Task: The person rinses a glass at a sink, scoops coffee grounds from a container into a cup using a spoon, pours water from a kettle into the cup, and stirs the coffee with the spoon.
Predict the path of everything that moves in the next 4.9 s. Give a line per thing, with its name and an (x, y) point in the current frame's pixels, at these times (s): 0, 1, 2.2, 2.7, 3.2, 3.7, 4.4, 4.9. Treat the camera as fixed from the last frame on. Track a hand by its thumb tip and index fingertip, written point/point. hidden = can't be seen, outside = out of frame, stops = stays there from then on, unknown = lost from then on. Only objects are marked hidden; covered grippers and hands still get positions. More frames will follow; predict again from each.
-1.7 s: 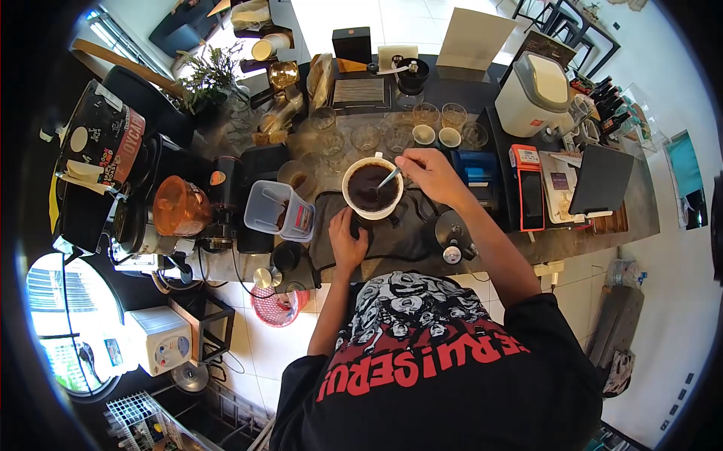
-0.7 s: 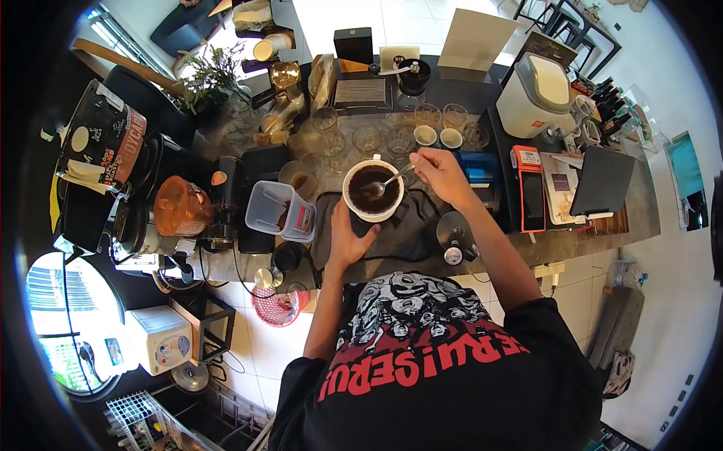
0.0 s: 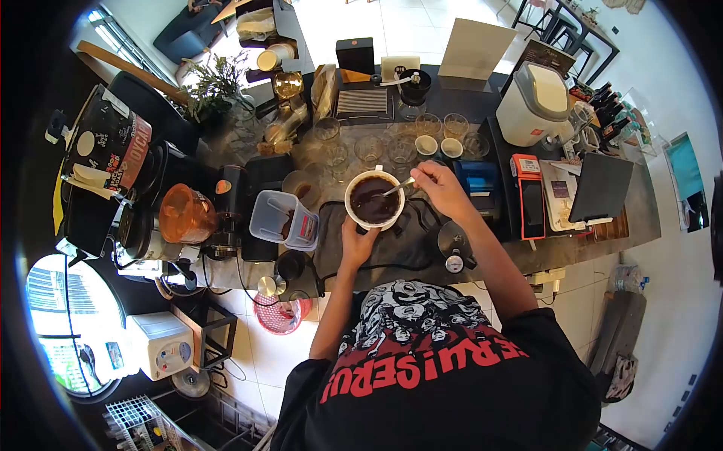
left hand: (379, 224)/(371, 210) (330, 243)/(332, 244) (159, 435)/(163, 439) (349, 243)/(333, 246) (363, 253)/(342, 220) (366, 254)/(350, 228) (365, 251)/(349, 229) (359, 250)/(343, 225)
right hand: (411, 172)/(415, 184) (414, 172)/(414, 177) (414, 178)/(412, 179) (410, 187)/(417, 184) (417, 195)/(426, 192) (518, 207)/(544, 193) (519, 206)/(547, 193) (517, 206)/(551, 196)

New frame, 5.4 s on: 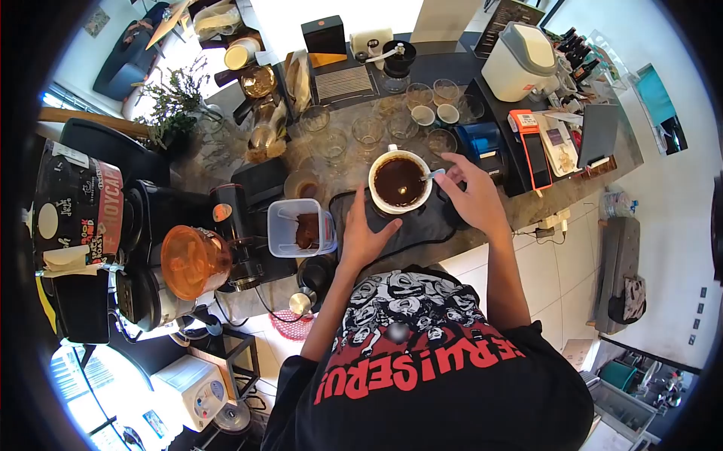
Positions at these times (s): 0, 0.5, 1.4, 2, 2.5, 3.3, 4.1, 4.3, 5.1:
left hand: (399, 223)/(359, 182) (405, 219)/(387, 188) (397, 216)/(390, 193) (396, 210)/(394, 195) (398, 212)/(391, 189) (408, 225)/(383, 189) (407, 214)/(390, 187) (409, 212)/(394, 189) (399, 215)/(384, 197)
right hand: (437, 178)/(445, 159) (435, 175)/(443, 179) (445, 167)/(448, 176) (444, 179)/(448, 181) (455, 171)/(452, 186) (433, 173)/(436, 184) (452, 173)/(429, 174) (435, 176)/(424, 177) (433, 182)/(429, 175)

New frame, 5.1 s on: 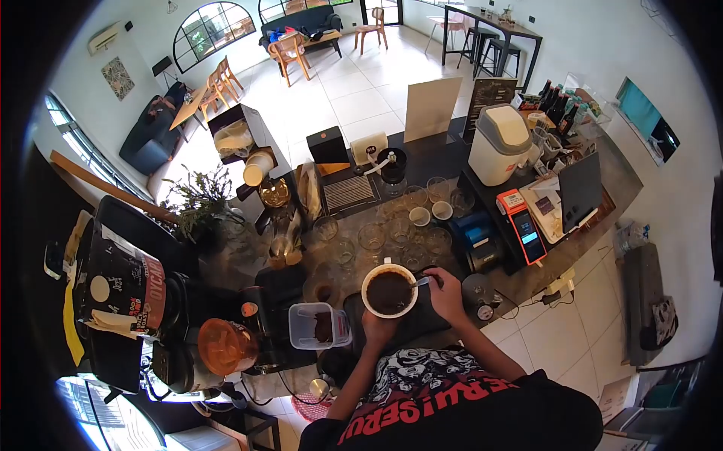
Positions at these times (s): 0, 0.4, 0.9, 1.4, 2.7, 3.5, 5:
metal spoon: (419, 283) (415, 292) (409, 299) (409, 295) (409, 302) (406, 293) (396, 285)
left hand: (404, 310)/(390, 295) (399, 316)/(385, 302) (400, 320)/(383, 303) (404, 318)/(391, 299) (407, 320)/(391, 300) (401, 332)/(366, 315) (400, 330)/(372, 313)
right hand: (430, 278)/(427, 272) (433, 276)/(429, 268) (416, 294)/(417, 296) (418, 293)/(422, 299) (415, 303)/(426, 310) (414, 291)/(416, 292) (406, 269)/(404, 271)

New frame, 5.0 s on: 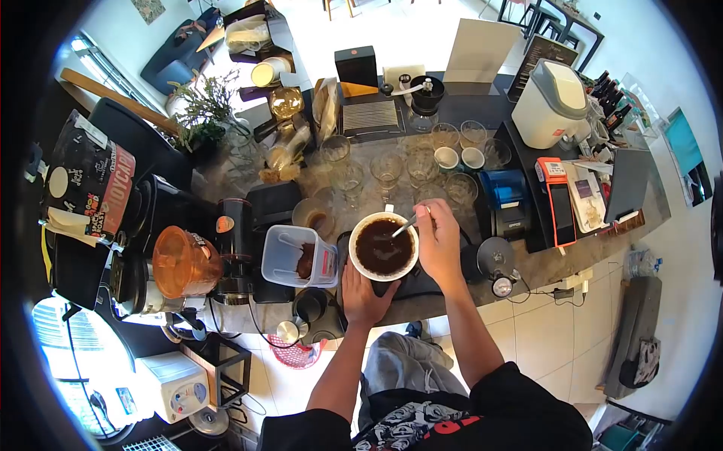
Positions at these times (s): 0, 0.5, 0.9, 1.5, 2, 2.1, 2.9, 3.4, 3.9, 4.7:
metal spoon: (403, 228) (403, 227) (399, 238) (410, 247) (410, 255) (411, 249) (406, 252) (410, 245) stops
right hand: (421, 207)/(418, 211) (423, 208)/(418, 209) (413, 229)/(416, 221) (437, 255)/(436, 252) (425, 256)/(426, 253) (425, 252)/(427, 248) (415, 258)/(418, 255) (424, 246)/(428, 243) (425, 239)/(427, 242) (423, 235)/(424, 241)

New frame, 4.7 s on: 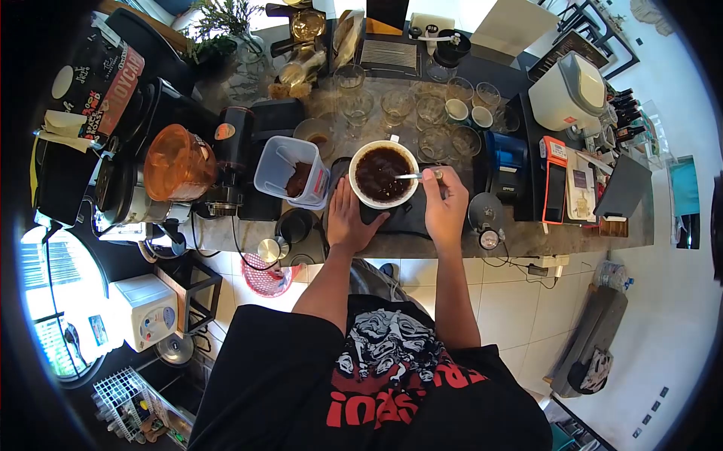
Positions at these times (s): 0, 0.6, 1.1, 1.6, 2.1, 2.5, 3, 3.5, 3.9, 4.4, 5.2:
right hand: (426, 171)/(424, 177) (434, 172)/(426, 174) (435, 170)/(426, 176) (438, 169)/(428, 173) (440, 169)/(430, 173) (444, 170)/(434, 172) (438, 168)/(428, 172) stops

